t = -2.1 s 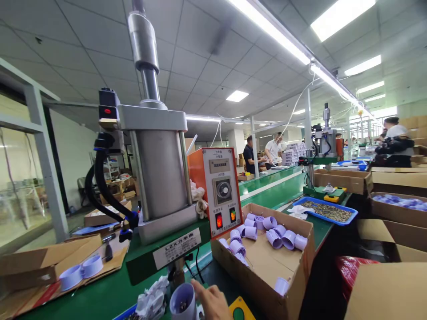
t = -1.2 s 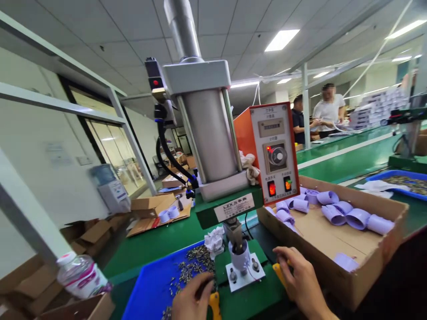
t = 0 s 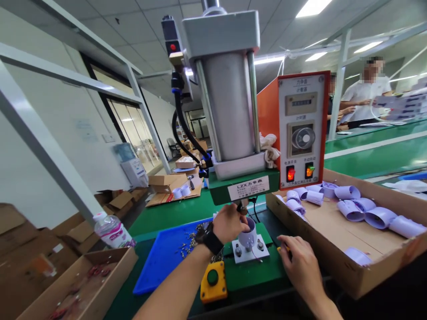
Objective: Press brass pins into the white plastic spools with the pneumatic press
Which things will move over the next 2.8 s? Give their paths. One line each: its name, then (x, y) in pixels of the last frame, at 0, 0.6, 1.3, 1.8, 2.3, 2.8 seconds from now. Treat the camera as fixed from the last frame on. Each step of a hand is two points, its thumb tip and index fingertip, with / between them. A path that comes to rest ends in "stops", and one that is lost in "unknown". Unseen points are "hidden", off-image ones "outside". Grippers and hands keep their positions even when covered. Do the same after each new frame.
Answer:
left hand: (247, 230)/(245, 229) (217, 271)/(222, 257) (223, 306)/(222, 279) unknown
right hand: (282, 247)/(279, 241) (292, 269)/(289, 259) outside outside (267, 268)/(275, 236) (241, 247)/(254, 234)

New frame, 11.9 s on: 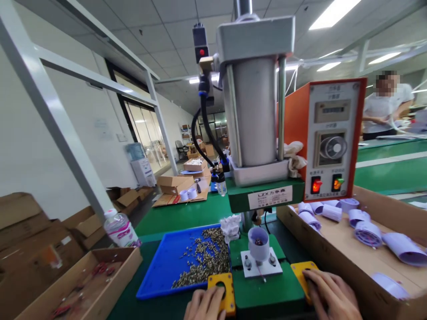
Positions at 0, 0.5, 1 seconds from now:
right hand: (312, 288)/(308, 274) (309, 260)/(303, 253) (305, 251)/(297, 247)

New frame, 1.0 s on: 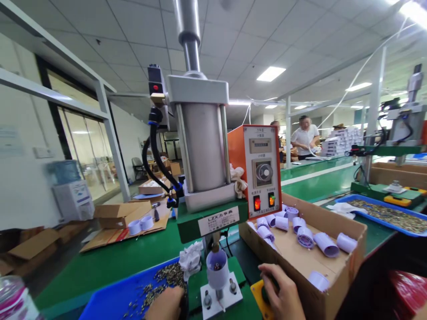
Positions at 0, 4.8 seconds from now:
left hand: (173, 305)/(181, 302) (183, 315)/(187, 313)
right hand: (265, 274)/(260, 271) (236, 293)/(242, 258)

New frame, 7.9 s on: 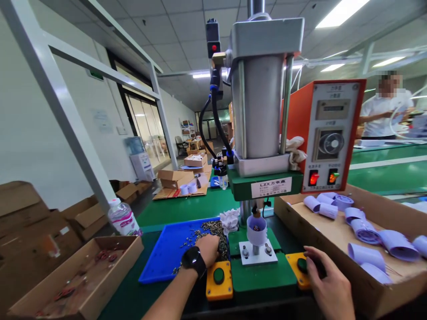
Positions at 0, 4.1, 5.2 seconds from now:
white plastic spool: (366, 257) (255, 229) (255, 236)
right hand: (307, 260)/(305, 251) (252, 234)/(255, 210) (289, 252)/(291, 240)

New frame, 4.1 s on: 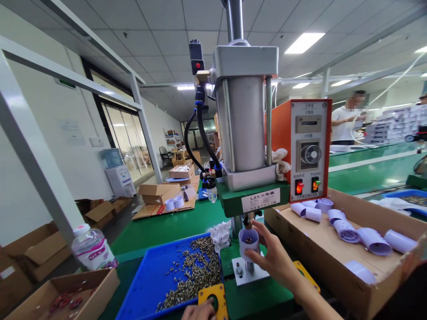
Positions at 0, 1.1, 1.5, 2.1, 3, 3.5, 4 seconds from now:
right hand: (247, 252)/(247, 224) (286, 266)/(286, 252) (244, 256)/(249, 226) (245, 257)/(247, 225) (265, 256)/(265, 232) (299, 283)/(297, 273) (297, 279)/(296, 272)

